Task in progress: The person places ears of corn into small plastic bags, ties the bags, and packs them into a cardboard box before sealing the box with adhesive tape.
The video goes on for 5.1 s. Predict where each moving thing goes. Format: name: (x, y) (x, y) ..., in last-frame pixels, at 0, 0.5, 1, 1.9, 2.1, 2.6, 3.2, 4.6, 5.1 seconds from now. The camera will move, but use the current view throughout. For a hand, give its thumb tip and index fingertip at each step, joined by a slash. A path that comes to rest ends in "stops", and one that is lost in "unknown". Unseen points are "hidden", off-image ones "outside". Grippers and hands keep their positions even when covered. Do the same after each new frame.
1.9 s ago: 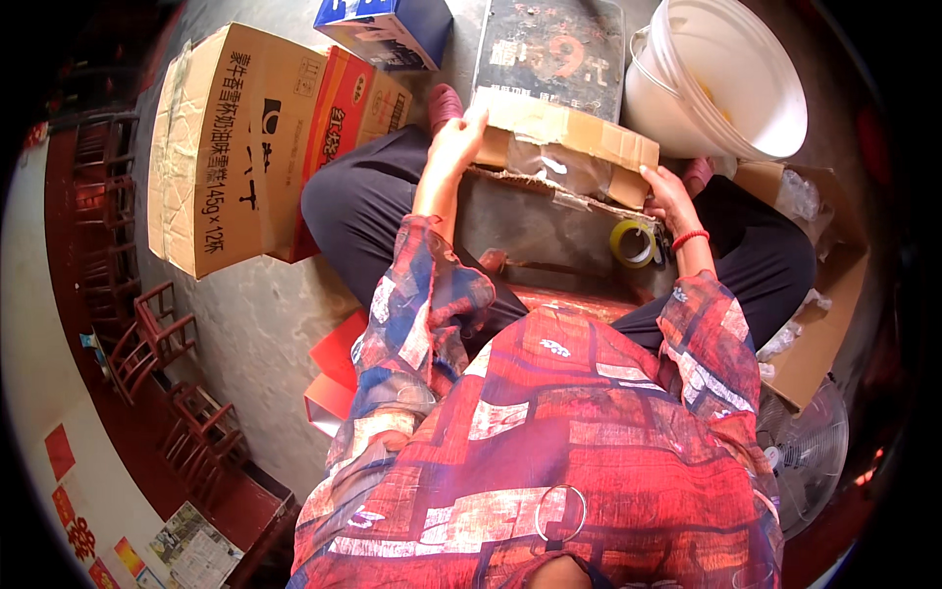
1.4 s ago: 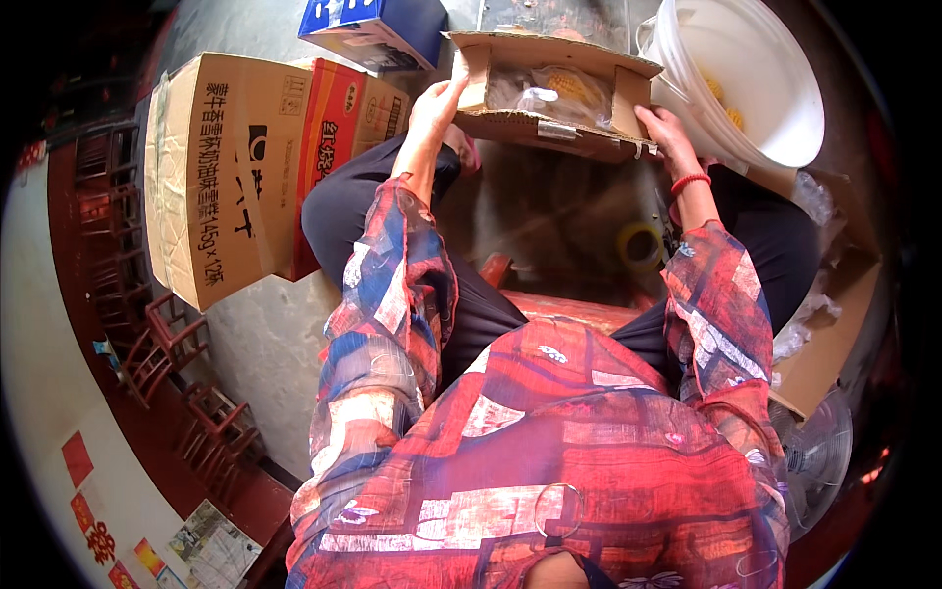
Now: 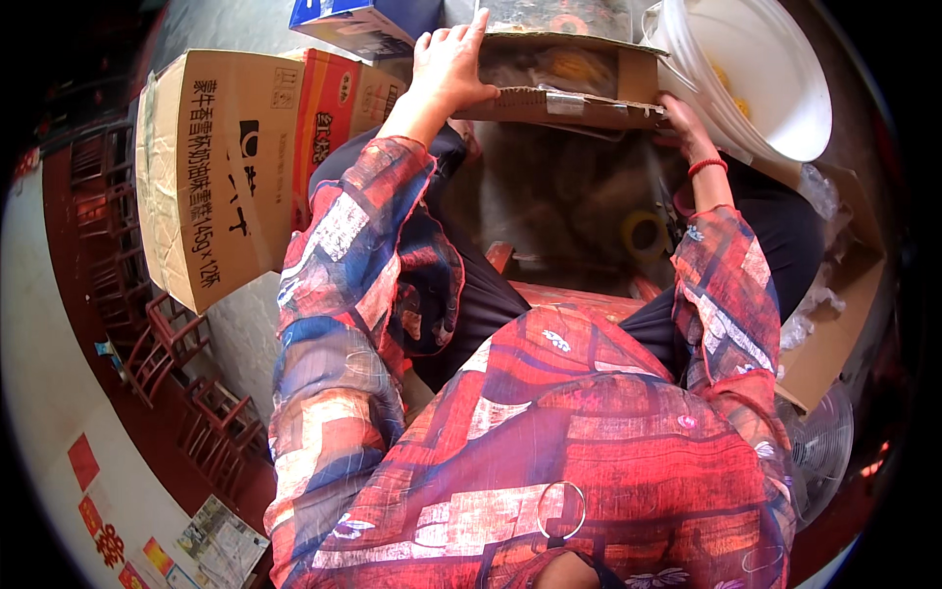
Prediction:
left hand: (493, 92)/(484, 12) (463, 96)/(437, 66) (476, 79)/(439, 21) (502, 112)/(475, 59) (502, 116)/(476, 58) (509, 98)/(528, 64) (518, 103)/(530, 90) (523, 81)/(489, 54) (520, 78)/(486, 40)
right hand: (652, 94)/(648, 96) (654, 99)/(651, 104) (636, 93)/(647, 91) (633, 89)/(642, 95) (634, 91)/(641, 95) (634, 91)/(645, 98) (634, 93)/(644, 98) (655, 107)/(646, 98) (648, 96)/(653, 101)

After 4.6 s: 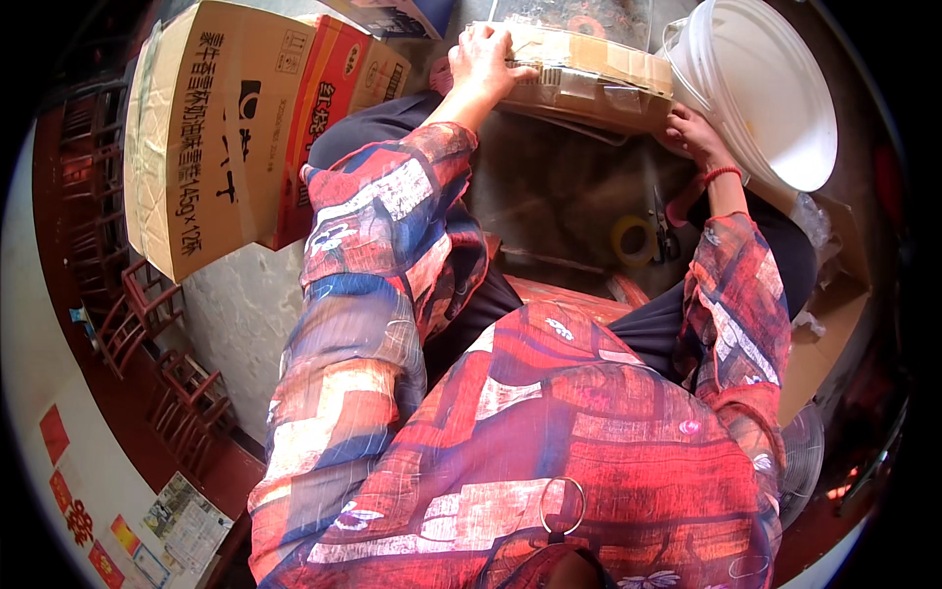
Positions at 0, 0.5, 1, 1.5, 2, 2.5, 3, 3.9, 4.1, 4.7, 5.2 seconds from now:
left hand: (533, 75)/(502, 44) (530, 71)/(501, 30) (531, 73)/(519, 35) (533, 73)/(522, 30) (530, 74)/(518, 37) (532, 72)/(519, 34) (536, 71)/(523, 33) stops
right hand: (659, 117)/(651, 107) (655, 106)/(658, 110) (661, 100)/(665, 85) (635, 101)/(631, 80) (631, 84)/(620, 67) (618, 62)/(622, 62) (618, 57)/(629, 47) (597, 85)/(600, 75) (601, 84)/(602, 71) (605, 84)/(604, 68) (605, 62)/(600, 46)

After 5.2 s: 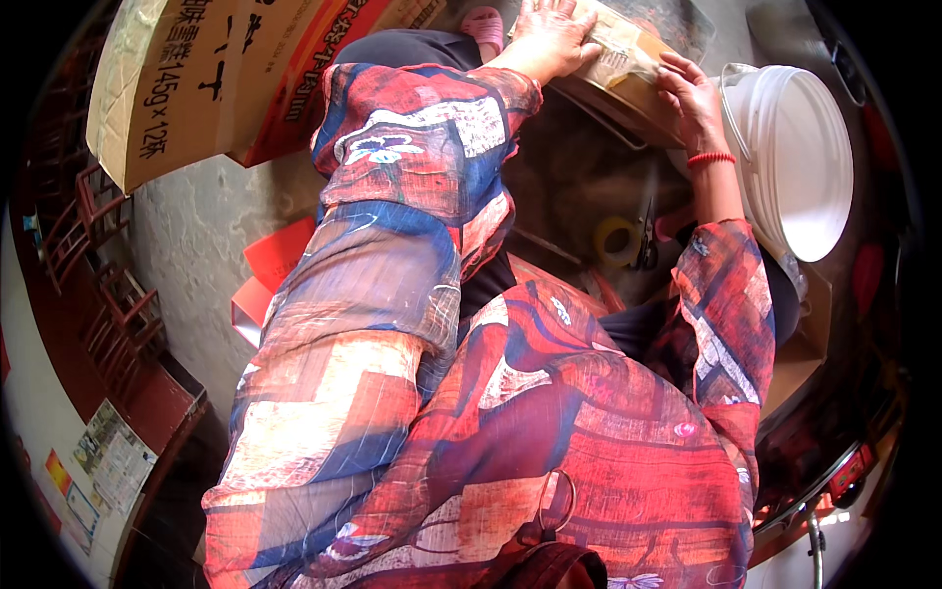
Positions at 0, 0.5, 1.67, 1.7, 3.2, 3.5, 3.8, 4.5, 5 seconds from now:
small brown cardboard box: (618, 66) (619, 67) (619, 67) (622, 68) (620, 68) (616, 74) (615, 76) (604, 71) (599, 62)
left hand: (600, 48)/(597, 10) (620, 69)/outside (605, 75)/(594, 2) (606, 76)/(596, 3) (610, 79)/(607, 17) (643, 99)/(660, 61) (638, 98)/(650, 66) (647, 99)/(661, 71) (638, 104)/(655, 77)
right hand: (660, 72)/(660, 56) (648, 73)/(652, 54) (677, 59)/(687, 48) (680, 57)/(689, 48) (659, 41)/(660, 43) (659, 42)/(661, 43) (678, 45)/(673, 44) (667, 65)/(677, 68) (680, 69)/(676, 49)

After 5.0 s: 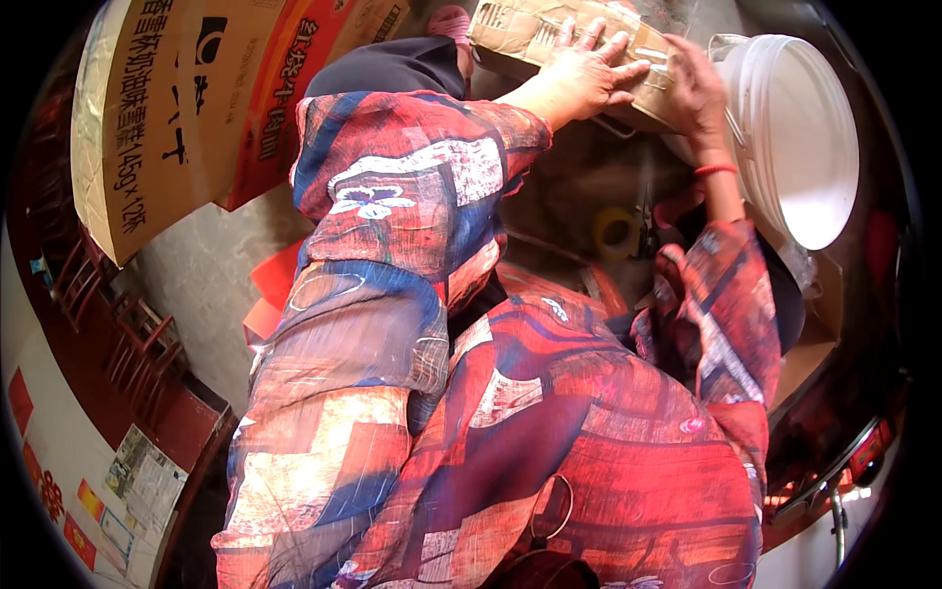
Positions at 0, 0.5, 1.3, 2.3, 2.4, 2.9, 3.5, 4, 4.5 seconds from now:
small brown cardboard box: (586, 54) (600, 48) (589, 45) (602, 50) stops
left hand: (632, 96)/(647, 65) (634, 51)/(634, 39) (563, 42)/(552, 2) (554, 15)/outside (556, 12)/(552, 7) (574, 19)/(559, 4) outside outside (586, 13)/outside
right hand: (674, 56)/(668, 34) (642, 87)/(654, 56) unknown

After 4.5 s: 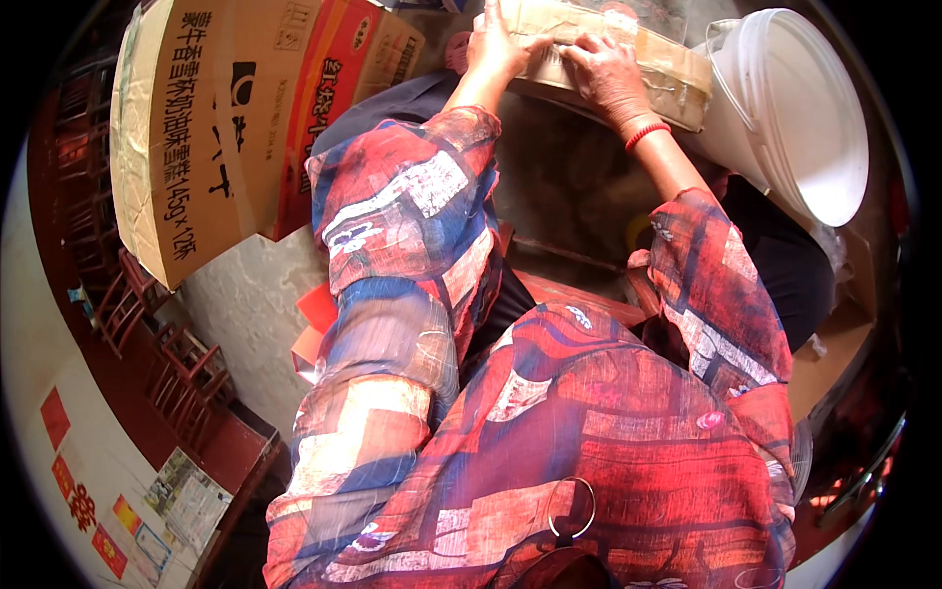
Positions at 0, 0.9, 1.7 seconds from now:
left hand: (567, 26)/outside (553, 34)/(514, 17) (589, 52)/(584, 13)
right hand: (573, 63)/(567, 52) (619, 34)/(630, 31) (690, 65)/(681, 57)

